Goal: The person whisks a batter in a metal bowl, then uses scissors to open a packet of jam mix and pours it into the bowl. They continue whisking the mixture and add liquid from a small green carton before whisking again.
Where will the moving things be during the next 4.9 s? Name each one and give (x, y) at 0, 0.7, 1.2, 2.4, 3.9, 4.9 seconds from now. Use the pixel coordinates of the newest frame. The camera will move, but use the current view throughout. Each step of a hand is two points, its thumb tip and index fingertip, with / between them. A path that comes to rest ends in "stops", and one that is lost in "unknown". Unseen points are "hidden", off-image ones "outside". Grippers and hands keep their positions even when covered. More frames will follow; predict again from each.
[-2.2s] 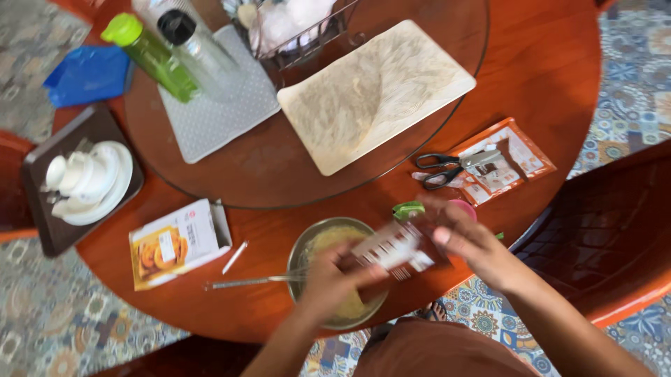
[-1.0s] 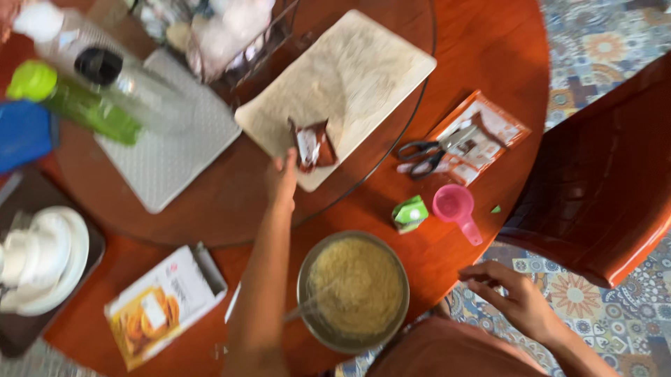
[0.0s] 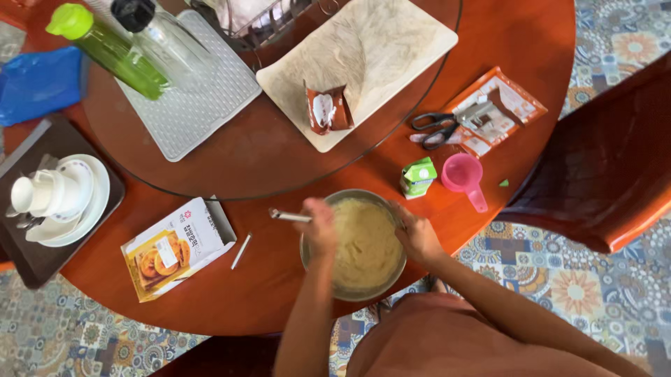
metal whisk: (317, 222) (314, 252) (301, 253) (288, 266) (308, 245) (360, 233)
small green milk carton: (417, 178) (417, 178) (417, 178) (395, 192) (418, 179) (418, 179)
left hand: (318, 209)/(329, 226) (333, 241)/(337, 256) (302, 238)/(317, 253) (298, 233)/(315, 246) (313, 214)/(321, 239) (348, 217)/(350, 236)
right hand: (400, 234)/(395, 203) (395, 227)/(384, 199) (410, 214)/(422, 197) (381, 203)/(380, 188) (401, 233)/(405, 204) (402, 226)/(394, 195)

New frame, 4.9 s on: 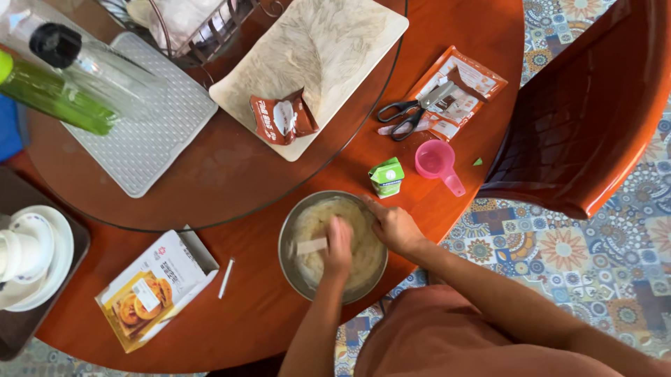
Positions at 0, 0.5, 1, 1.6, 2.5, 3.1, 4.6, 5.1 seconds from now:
metal whisk: (329, 242) (302, 258) (308, 266) (311, 239) (308, 235) (307, 256) (320, 248) (277, 286)
left hand: (322, 224)/(327, 242) (314, 227)/(316, 245) (317, 251)/(322, 272) (323, 217)/(328, 239) (308, 226)/(318, 240) (318, 228)/(320, 248) (324, 222)/(335, 240) (288, 258)/(311, 275)
right hand: (377, 223)/(364, 194) (376, 225)/(365, 196) (375, 225)/(361, 198) (375, 228)/(365, 204) (376, 228)/(364, 199) (379, 227)/(368, 199) (380, 223)/(373, 196) (389, 205)/(406, 167)

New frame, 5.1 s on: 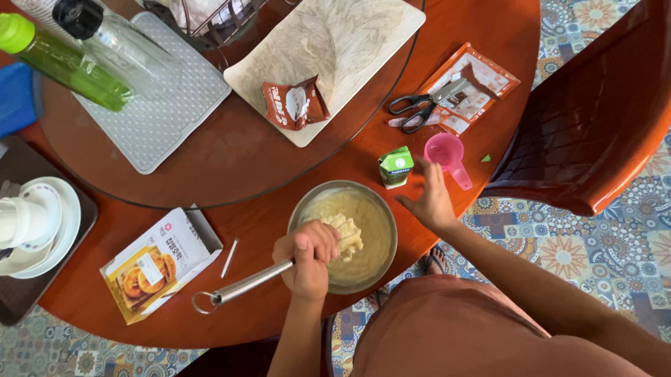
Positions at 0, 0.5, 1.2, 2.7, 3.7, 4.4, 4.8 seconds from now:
metal whisk: (287, 264) (281, 256) (289, 250) stops
small green milk carton: (395, 167) (389, 171) (366, 209) (344, 197) (341, 225) (354, 236) (375, 239)
left hand: (301, 236)/(320, 256) (281, 232)/(306, 246) (291, 228)/(309, 244) (290, 229)/(308, 243) (288, 228)/(304, 243) stops
right hand: (397, 198)/(417, 161) (383, 187)/(394, 159) (368, 199)/(356, 186) (336, 196)/(340, 192) (363, 212)/(344, 198) (368, 236)/(364, 215) (382, 240)/(377, 219)

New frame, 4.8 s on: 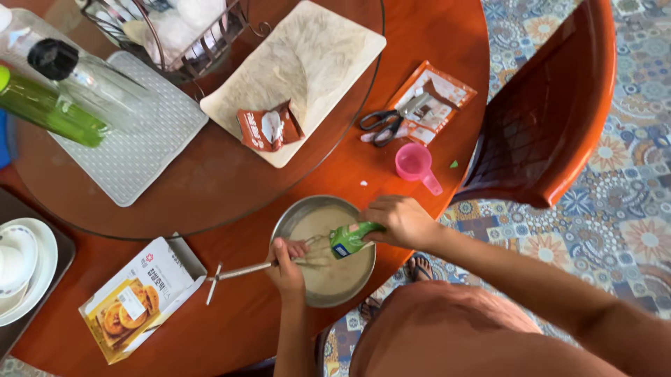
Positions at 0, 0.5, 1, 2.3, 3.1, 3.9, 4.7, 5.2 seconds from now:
metal whisk: (274, 264) (282, 258) (283, 264) (310, 230) (312, 232) (284, 239) (286, 233) (306, 236)
small green milk carton: (355, 237) (423, 161) (435, 99) (429, 98) stops
left hand: (274, 240)/(290, 250) (287, 233)/(302, 249) (270, 245)/(300, 258) (311, 209)/(325, 225) (313, 211)/(331, 227) (291, 218)/(305, 238) (289, 220)/(306, 234) (300, 224)/(312, 236)
right hand: (364, 240)/(357, 220) (425, 181)/(430, 148) (439, 101)/(439, 97) (361, 204)/(340, 185) (348, 193)/(337, 183) (348, 194)/(347, 180) (349, 196)/(352, 184) (350, 194)/(353, 182)

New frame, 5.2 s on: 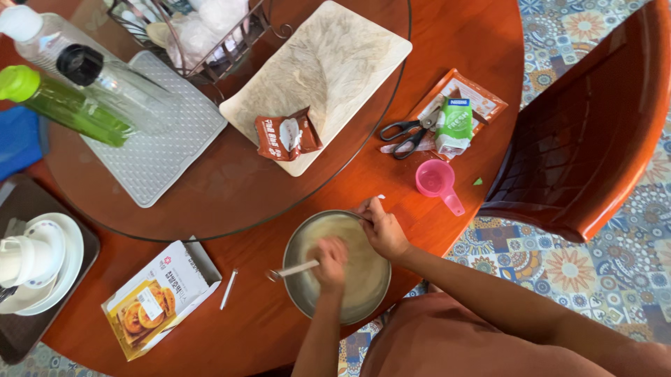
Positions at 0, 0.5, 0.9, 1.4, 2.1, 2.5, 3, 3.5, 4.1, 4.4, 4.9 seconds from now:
metal whisk: (315, 263) (309, 256) (278, 289) (295, 279) (308, 265) (326, 280) (299, 267) (316, 269) (318, 271) (320, 271) (300, 260)
left hand: (309, 251)/(321, 262) (307, 232)/(328, 254) (275, 268)/(298, 290) (290, 257)/(306, 274) (300, 254)/(318, 267) (319, 258)/(327, 274) (312, 247)/(322, 265) (314, 243)/(324, 263) (318, 246)/(325, 266) (320, 248)/(327, 267) (294, 252)/(314, 263)
right hand: (361, 221)/(364, 209) (362, 219)/(365, 206) (354, 218)/(351, 201) (358, 229)/(352, 212) (353, 222)/(345, 214) (353, 222)/(345, 216) (355, 223)/(345, 215) stops

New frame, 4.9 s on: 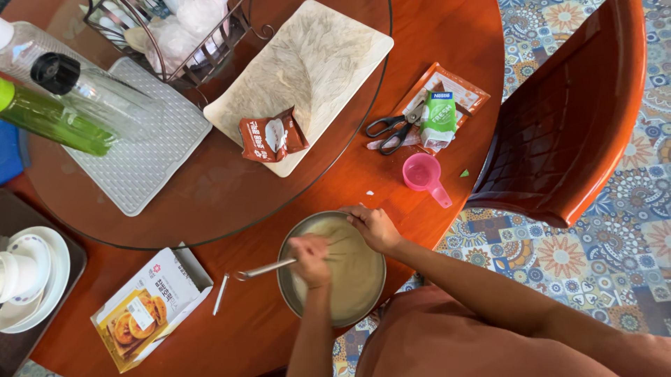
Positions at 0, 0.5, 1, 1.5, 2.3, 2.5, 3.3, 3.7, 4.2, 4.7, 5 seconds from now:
metal whisk: (295, 260) (286, 262) (311, 272) (290, 267) (301, 262) (290, 268) (275, 293) (290, 270) (318, 275) (284, 261) (284, 265)
left hand: (289, 252)/(309, 262) (293, 242)/(310, 262) (307, 246)/(319, 265) (302, 249)/(314, 266) (301, 250)/(315, 261) (299, 243)/(311, 260) (283, 264)/(303, 288) (295, 254)/(312, 269) (310, 246)/(322, 266) (295, 248)/(310, 265) (297, 246)/(312, 260)

